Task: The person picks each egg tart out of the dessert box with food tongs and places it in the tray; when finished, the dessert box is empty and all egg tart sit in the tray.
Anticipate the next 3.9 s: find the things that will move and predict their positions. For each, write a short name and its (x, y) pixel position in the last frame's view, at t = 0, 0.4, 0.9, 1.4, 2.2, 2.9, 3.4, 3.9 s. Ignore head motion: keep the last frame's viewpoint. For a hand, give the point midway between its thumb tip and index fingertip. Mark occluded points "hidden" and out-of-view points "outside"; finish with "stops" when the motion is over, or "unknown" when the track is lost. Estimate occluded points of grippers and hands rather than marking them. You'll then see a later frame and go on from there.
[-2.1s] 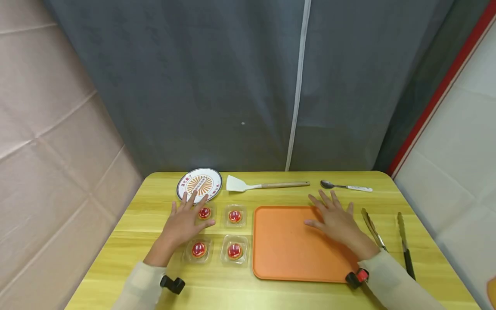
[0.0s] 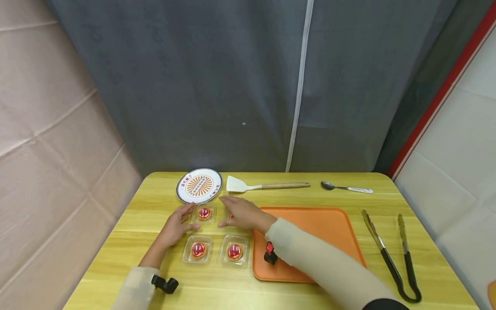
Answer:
clear plastic dessert box lid: (204, 214) (204, 214) (206, 214) (206, 213) (206, 213) (206, 213) (205, 209) (196, 200)
left hand: (196, 214) (197, 214) (199, 214) (201, 214) (200, 214) (200, 214) (197, 212) (189, 202)
right hand: (217, 212) (211, 211) (210, 214) (211, 215) (210, 214) (208, 212) (207, 211) (202, 202)

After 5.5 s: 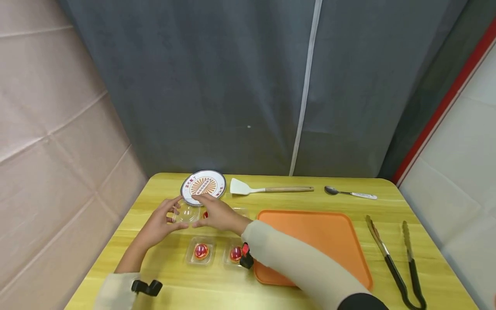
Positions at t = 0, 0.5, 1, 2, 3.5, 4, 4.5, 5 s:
clear plastic dessert box lid: (187, 212) (179, 221) stops
left hand: (184, 212) (175, 219) (176, 220) (174, 223) (198, 251) stops
right hand: (189, 212) (180, 219) (182, 220) (183, 222) (201, 253) stops

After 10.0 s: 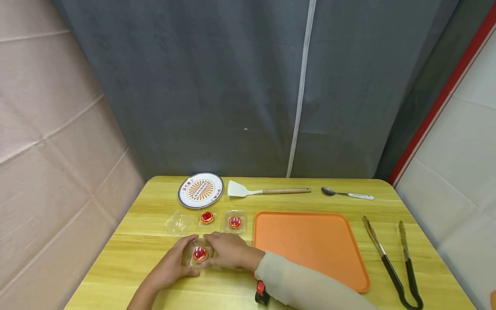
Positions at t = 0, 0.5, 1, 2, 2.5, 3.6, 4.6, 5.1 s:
clear plastic dessert box lid: (199, 251) (199, 248) (192, 230) (180, 242) (167, 247) (168, 255) stops
left hand: (198, 255) (195, 250) (191, 237) (180, 243) (164, 246) (164, 254) (161, 254) (173, 248)
right hand: (200, 254) (199, 249) (200, 238) (184, 241) (172, 248) (173, 258) (173, 254) (185, 247)

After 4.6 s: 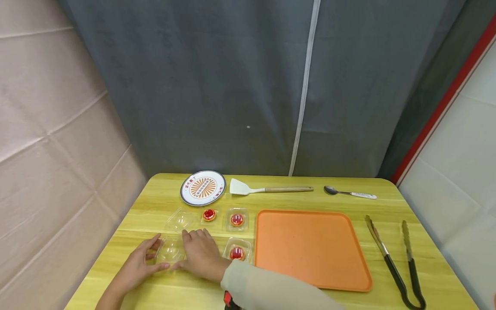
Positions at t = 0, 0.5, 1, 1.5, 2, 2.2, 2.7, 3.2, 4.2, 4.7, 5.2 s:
clear plastic dessert box lid: (237, 252) (237, 252) (237, 252) (237, 252) (240, 256) (241, 257) (241, 256) (241, 256) (242, 253) (240, 240) (240, 243)
left hand: (163, 251) (175, 245) (218, 246) (235, 250) (238, 259) (238, 257) (236, 257) (236, 256) (239, 255) (236, 245) (235, 244)
right hand: (175, 251) (187, 245) (215, 246) (238, 257) (240, 259) (240, 258) (243, 257) (243, 257) (242, 251) (243, 238) (243, 242)

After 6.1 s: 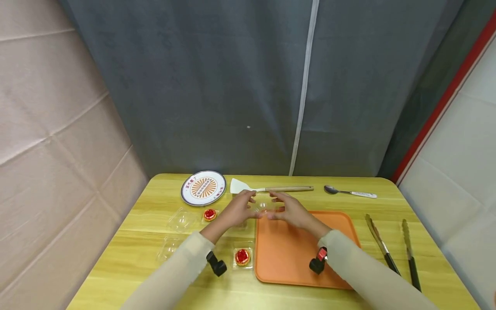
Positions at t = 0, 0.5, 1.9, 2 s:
left hand: (260, 204) (266, 198) (249, 198) (242, 199)
right hand: (268, 205) (275, 198) (280, 199) (280, 201)

